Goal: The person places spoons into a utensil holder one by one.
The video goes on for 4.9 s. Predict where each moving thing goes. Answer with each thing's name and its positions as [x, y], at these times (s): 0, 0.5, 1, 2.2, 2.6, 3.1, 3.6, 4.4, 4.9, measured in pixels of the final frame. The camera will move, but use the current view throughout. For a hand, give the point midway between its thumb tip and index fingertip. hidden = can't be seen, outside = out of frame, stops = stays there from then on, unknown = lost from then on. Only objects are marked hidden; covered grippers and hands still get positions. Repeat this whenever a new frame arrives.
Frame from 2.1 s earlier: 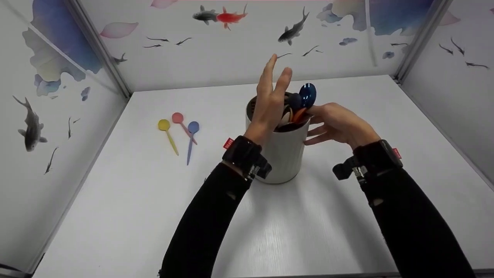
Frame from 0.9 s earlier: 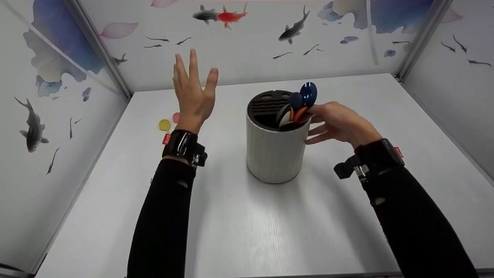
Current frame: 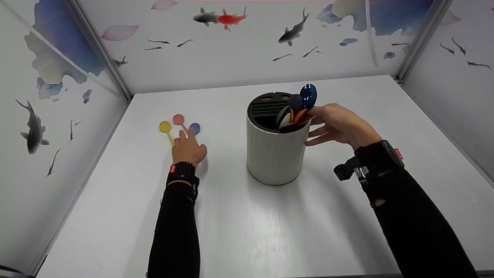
light blue spoon: [193, 137] [192, 138] [191, 139] [193, 120] [202, 122] [210, 116] [219, 94] [237, 74] [256, 79]
left hand: [200, 137] [201, 150] [199, 152] [206, 131] [213, 119] [223, 109] [232, 89] [249, 67] [270, 76]

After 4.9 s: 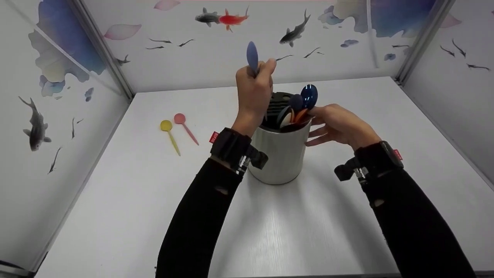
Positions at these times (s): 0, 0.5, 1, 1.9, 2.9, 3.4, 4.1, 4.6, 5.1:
light blue spoon: [258, 79] [265, 85] [270, 91] [280, 116] stops
yellow spoon: [171, 136] [171, 136] [171, 136] [171, 136] [171, 136] [171, 136] [171, 137] [180, 144] [183, 145]
left hand: [272, 76] [279, 85] [286, 88] [279, 71] [199, 112] [188, 140] [182, 151] [184, 156] [189, 155]

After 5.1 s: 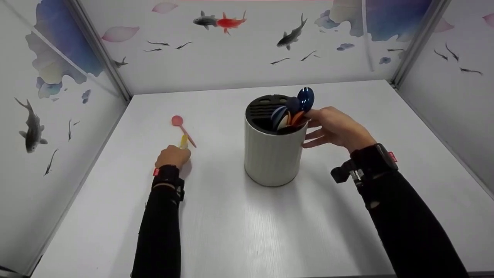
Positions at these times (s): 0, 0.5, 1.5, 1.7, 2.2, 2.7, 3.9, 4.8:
yellow spoon: [181, 148] [186, 129] [214, 110] [220, 102] [226, 79] [251, 83] [263, 92] [270, 118]
left hand: [186, 157] [196, 137] [227, 105] [233, 98] [240, 78] [264, 80] [275, 74] [236, 63]

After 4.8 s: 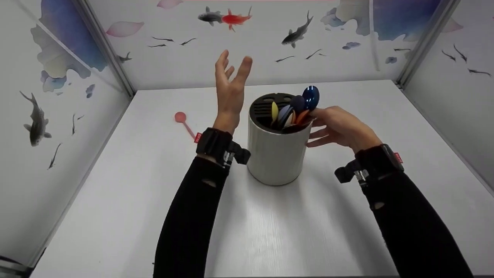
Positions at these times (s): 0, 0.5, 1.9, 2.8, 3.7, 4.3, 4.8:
pink spoon: [186, 126] [186, 126] [186, 126] [198, 135] [199, 101] [206, 97] [220, 81]
left hand: [241, 59] [208, 75] [200, 140] [204, 143] [212, 112] [218, 94] [232, 77]

